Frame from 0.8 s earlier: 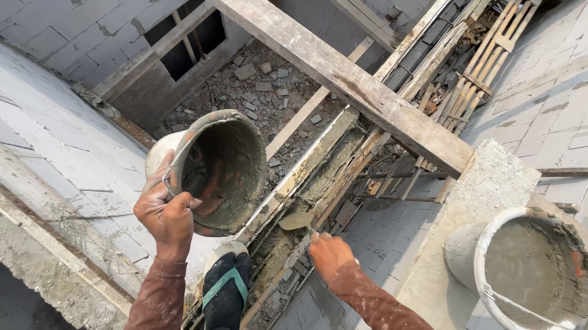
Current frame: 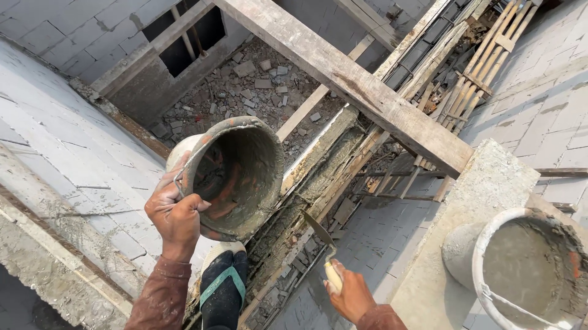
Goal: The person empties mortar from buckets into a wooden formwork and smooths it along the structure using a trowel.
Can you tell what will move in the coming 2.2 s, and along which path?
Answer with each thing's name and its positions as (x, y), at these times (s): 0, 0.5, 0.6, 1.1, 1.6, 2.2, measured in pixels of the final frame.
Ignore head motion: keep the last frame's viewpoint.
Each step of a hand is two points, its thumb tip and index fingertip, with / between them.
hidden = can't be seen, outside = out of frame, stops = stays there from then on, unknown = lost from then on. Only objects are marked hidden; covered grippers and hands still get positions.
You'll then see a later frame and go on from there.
nearly empty mortar-stained bucket: (227, 177) (274, 192) (289, 213) (289, 208) (291, 189) (239, 174)
trowel with pale handle: (328, 249) (326, 214) (325, 199) (289, 215) (301, 229) (319, 235)
left hand: (199, 201)/(202, 176) (250, 215)/(255, 213) (273, 222)/(276, 220) (264, 213)/(270, 209) (277, 217)/(276, 217) (207, 189)/(215, 169)
right hand: (326, 283)/(329, 261) (336, 255)/(337, 228) (333, 236)/(333, 217) (296, 252)/(297, 236) (304, 245)/(311, 239) (319, 275)/(301, 262)

